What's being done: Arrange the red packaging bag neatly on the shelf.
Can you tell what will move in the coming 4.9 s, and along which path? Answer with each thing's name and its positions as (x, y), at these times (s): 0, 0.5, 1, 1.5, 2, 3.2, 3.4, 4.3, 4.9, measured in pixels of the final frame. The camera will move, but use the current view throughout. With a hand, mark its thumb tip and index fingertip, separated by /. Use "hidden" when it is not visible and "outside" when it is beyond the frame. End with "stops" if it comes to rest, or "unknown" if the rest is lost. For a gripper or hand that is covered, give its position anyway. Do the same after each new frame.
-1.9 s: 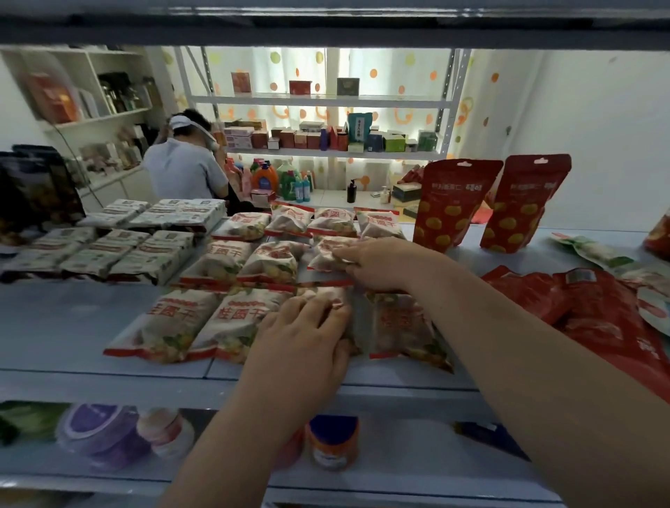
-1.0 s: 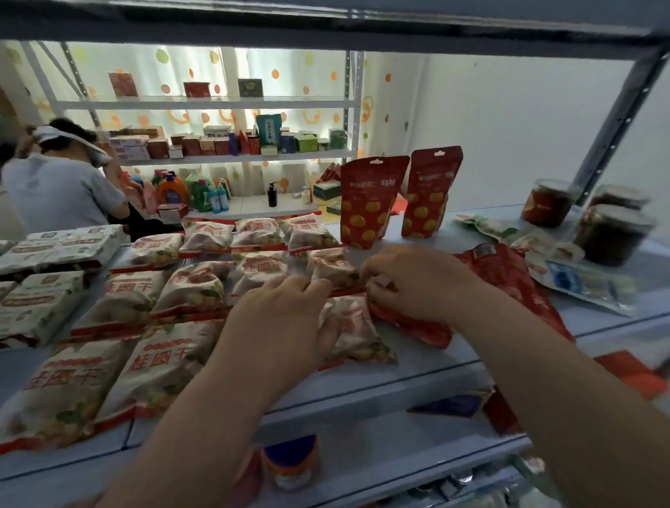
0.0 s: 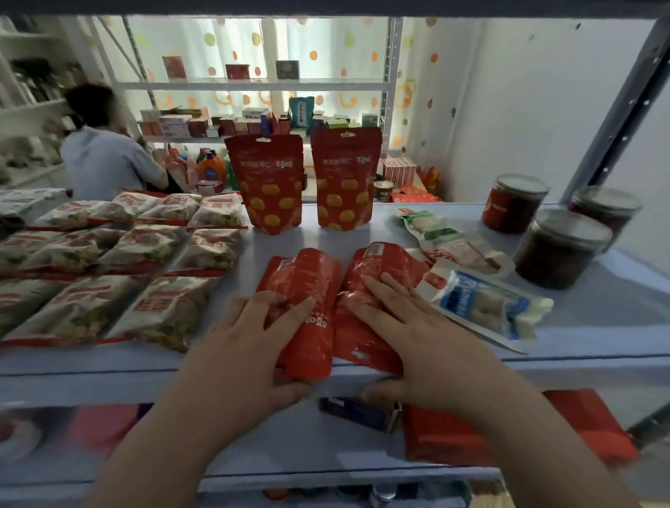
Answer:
red chestnut pouch: (304, 306) (283, 250) (260, 215) (259, 212) (270, 214) stops
red chestnut pouch: (375, 299) (341, 253) (340, 213) (341, 214) (346, 214) stops
clear jar with red label: (513, 204) (513, 204) (513, 204) (513, 204) (513, 204) (528, 201) (541, 200) (552, 198) (552, 198)
clear jar with dark contents: (558, 249) (558, 249) (558, 249) (558, 249) (558, 249) (619, 257) (635, 256) (637, 247) (646, 249)
left hand: (318, 387)/(310, 288) (258, 237)/(271, 223) (260, 180)/(264, 175) (263, 178)/(257, 166) (358, 149)/(357, 113) (523, 215)/(539, 184) (529, 208)/(552, 180) (532, 230)/(552, 183) (460, 256)/(460, 240)
right hand: (359, 394)/(346, 294) (367, 274)/(346, 265) (357, 170)/(349, 162) (351, 173)/(349, 159) (385, 171)/(390, 144) (616, 262)/(638, 231) (626, 259)/outside (613, 268)/(647, 223) (486, 224)/(471, 202)

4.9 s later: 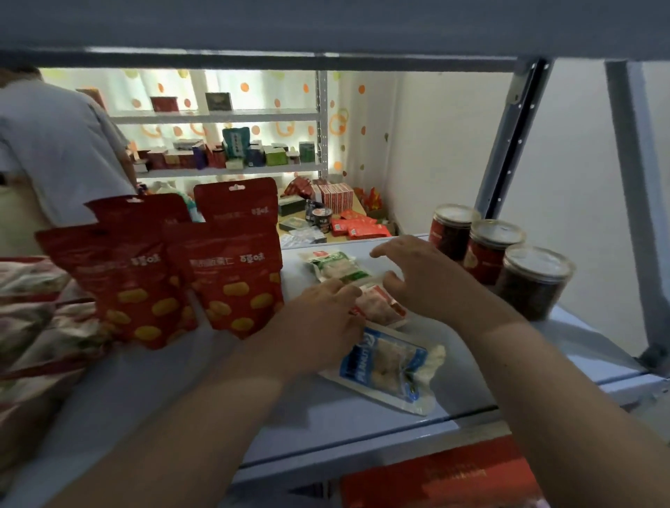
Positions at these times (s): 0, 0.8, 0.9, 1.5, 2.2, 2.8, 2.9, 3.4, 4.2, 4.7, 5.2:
clear snack packet with blue label: (385, 367) (385, 367) (385, 367) (385, 367) (374, 363) (411, 321) (408, 323) (403, 324) (411, 347) stops
clear snack packet with red label: (377, 305) (390, 301) (394, 297) (378, 283) (391, 286) stops
clear snack packet with green label: (335, 266) (364, 255) (364, 253) (356, 247) (358, 252) stops
left hand: (359, 311)/(362, 290) (353, 275)/(362, 261) (353, 272)/(363, 255) (344, 270)/(360, 250) (362, 364)/(355, 323) (360, 393)/(344, 344) (360, 393)/(344, 344) (359, 392)/(345, 349) (468, 332)/(459, 289) (451, 233)/(455, 202) (438, 220)/(461, 209)
right hand: (384, 272)/(370, 250) (401, 326)/(403, 282) (407, 324)/(405, 272) (372, 289)/(400, 270) (367, 395)/(374, 335) (393, 337)/(413, 306) (390, 343)/(412, 312) (404, 344)/(405, 324) (516, 359)/(506, 321) (511, 259)/(518, 226) (487, 253)/(492, 231)

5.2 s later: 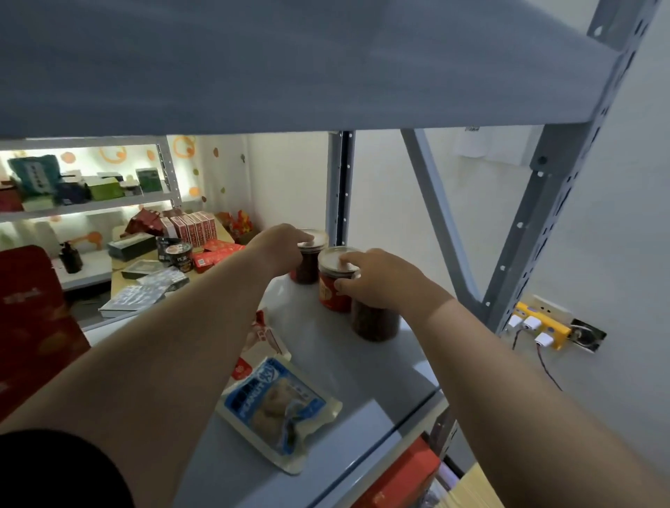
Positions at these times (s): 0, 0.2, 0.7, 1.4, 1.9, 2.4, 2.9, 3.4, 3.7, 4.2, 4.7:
clear jar with dark contents: (375, 314) (375, 314) (380, 311) (389, 313) stops
clear snack packet with blue label: (277, 410) (277, 410) (277, 410) (277, 410) (277, 410) (258, 396) (277, 385) (283, 373) (286, 372) (310, 398) (297, 387)
clear snack packet with red label: (263, 335) (263, 335) (263, 335) hidden hidden (245, 328) (263, 314) (266, 309) (272, 315) (278, 325) (278, 325)
clear snack packet with green label: (205, 307) (205, 307) (205, 307) (205, 307) (205, 307) (223, 297) (239, 288) stops
left hand: (290, 251)/(310, 236) (293, 255)/(313, 241) (341, 290)/(349, 270) (343, 284)/(345, 263) (329, 274)/(334, 244) (227, 305)/(230, 297) (247, 299)/(247, 295) (250, 295)/(255, 293) (260, 310)/(267, 297) (263, 320)/(264, 303) (265, 321)/(265, 301)
right hand: (338, 281)/(340, 255) (341, 289)/(341, 263) (358, 324)/(402, 266) (369, 326)/(409, 279) (378, 321)/(420, 267) (230, 400)/(229, 338) (242, 400)/(244, 334) (252, 389)/(251, 327) (270, 391)/(270, 332) (305, 450)/(297, 372) (277, 427)/(293, 359)

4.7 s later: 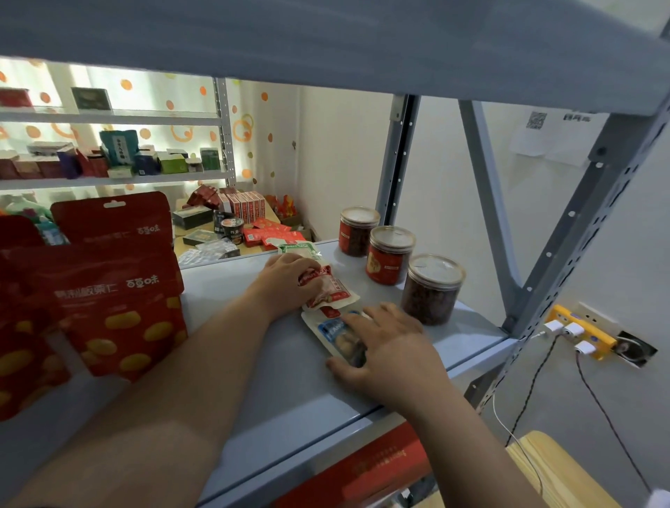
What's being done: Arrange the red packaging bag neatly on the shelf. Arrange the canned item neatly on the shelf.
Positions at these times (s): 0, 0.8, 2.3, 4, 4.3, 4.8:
red chestnut pouch: (113, 312) (113, 312) (113, 312) (252, 293) (256, 293) (260, 301)
red chestnut pouch: (117, 223) (117, 223) (117, 223) (238, 217) (242, 217) (207, 235)
clear snack packet with blue label: (342, 337) (353, 338) hidden (360, 337) stops
left hand: (319, 280)/(318, 265) (323, 281)/(321, 264) (55, 276)/(57, 213) (215, 243)/(216, 236) (219, 243)/(218, 236) (123, 223)/(135, 219)
right hand: (330, 356)/(343, 310) (361, 355)/(359, 316) (185, 284)/(181, 266) (260, 199)/(250, 204) (265, 201)/(254, 206) (204, 194)/(197, 191)

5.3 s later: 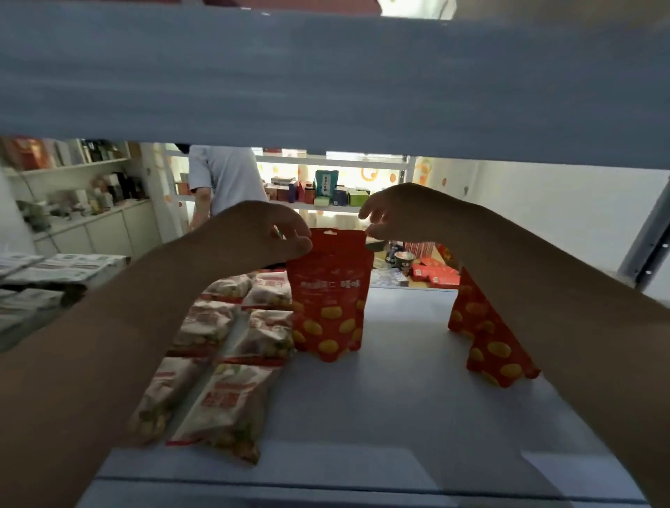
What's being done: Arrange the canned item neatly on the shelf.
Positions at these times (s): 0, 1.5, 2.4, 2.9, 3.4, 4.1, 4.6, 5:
red chestnut pouch: (329, 306) (421, 315) (425, 315) (418, 316) stops
red chestnut pouch: (335, 246) (419, 252) (420, 252) (407, 263) stops
red chestnut pouch: (469, 304) (469, 304) (469, 304) (484, 280) (494, 262) stops
left hand: (319, 239)/(315, 234) (402, 269)/(404, 260) (410, 271)/(414, 261) (418, 271)/(422, 266) (419, 271)/(421, 248) outside/(385, 444) outside/(209, 449) (153, 357)/(183, 317)
right hand: (367, 228)/(360, 217) (436, 242)/(429, 240) (423, 238)/(418, 238) (495, 256)/(486, 255) (503, 284)/(495, 262) (437, 504)/(425, 440) outside/(288, 451) (212, 403)/(231, 355)

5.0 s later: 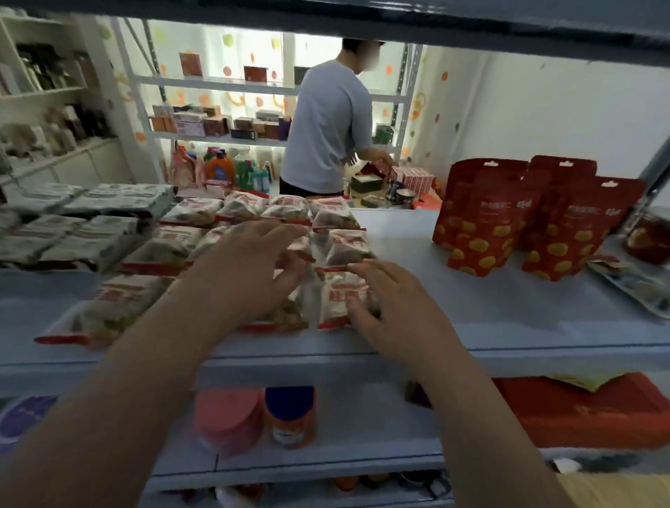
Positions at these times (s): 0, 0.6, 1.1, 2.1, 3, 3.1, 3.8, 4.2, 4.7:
white and red dried longan bag: (343, 300) (359, 322) (405, 320) (403, 299) (400, 292) (398, 292) stops
white and red dried longan bag: (347, 248) (348, 243) (391, 239) (401, 249) (399, 248) (398, 248) (392, 243) stops
white and red dried longan bag: (334, 214) (346, 218) (385, 219) (378, 202) (378, 202) (378, 202) (381, 212) (383, 213) (385, 222)
left hand: (300, 260)/(305, 229) (333, 219)/(343, 218) (375, 216)/(383, 217) (399, 242)/(401, 234) (393, 248)/(398, 233) (392, 247)/(396, 230) (379, 223)/(385, 205) (394, 210)/(393, 201) (404, 219)/(409, 210)
right hand: (349, 298)/(349, 261) (325, 270)/(331, 242) (372, 267)/(376, 236) (388, 287)/(393, 262) (404, 292)/(401, 262) (406, 293)/(401, 263) (398, 293)/(396, 264) stops

